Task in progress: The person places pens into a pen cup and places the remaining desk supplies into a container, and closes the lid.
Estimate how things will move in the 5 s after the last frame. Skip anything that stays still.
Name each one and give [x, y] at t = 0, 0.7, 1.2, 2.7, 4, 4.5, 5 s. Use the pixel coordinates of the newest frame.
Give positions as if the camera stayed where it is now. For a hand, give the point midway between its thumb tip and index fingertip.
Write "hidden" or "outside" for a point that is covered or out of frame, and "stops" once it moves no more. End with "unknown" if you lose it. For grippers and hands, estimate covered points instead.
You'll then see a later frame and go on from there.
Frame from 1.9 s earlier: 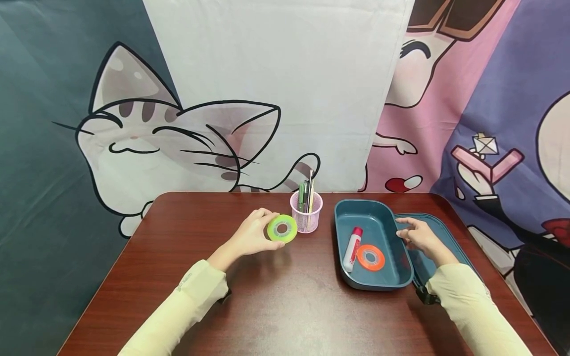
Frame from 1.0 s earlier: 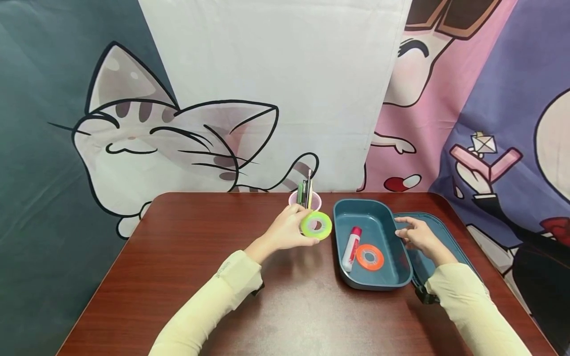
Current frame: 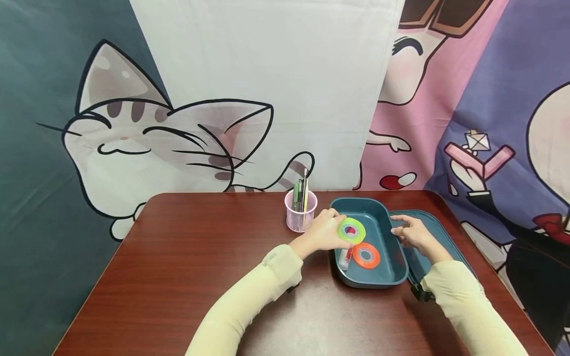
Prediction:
green tape roll: [351, 231] [363, 235] [367, 234] stops
left hand: [350, 232] [362, 237] [367, 236] [368, 227] [344, 219] [335, 230] [328, 238]
right hand: [393, 224] [393, 225] [393, 224] [393, 224] [424, 229] [450, 242] [469, 254]

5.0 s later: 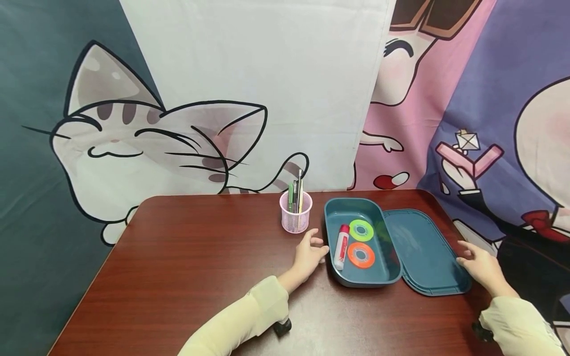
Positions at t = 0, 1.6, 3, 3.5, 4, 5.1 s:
dark teal container lid: [423, 249] [423, 249] [434, 237] [437, 228] [430, 220] [414, 217]
right hand: [461, 252] [468, 269] [483, 248] [485, 232] [482, 226] [450, 217]

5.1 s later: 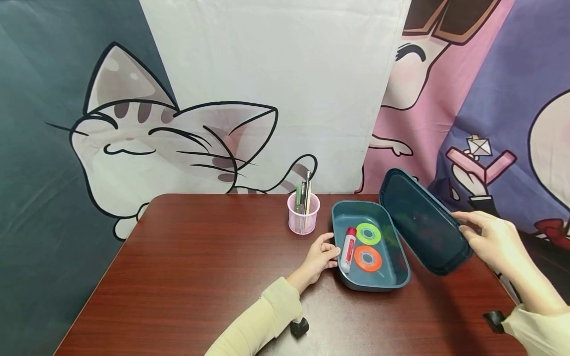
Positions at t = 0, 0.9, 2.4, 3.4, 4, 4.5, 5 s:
dark teal container lid: [424, 221] [385, 208] [378, 232] [371, 237] [370, 239] [368, 240] hidden
right hand: [461, 222] [409, 228] [353, 250] [337, 254] [335, 255] [363, 239] unknown

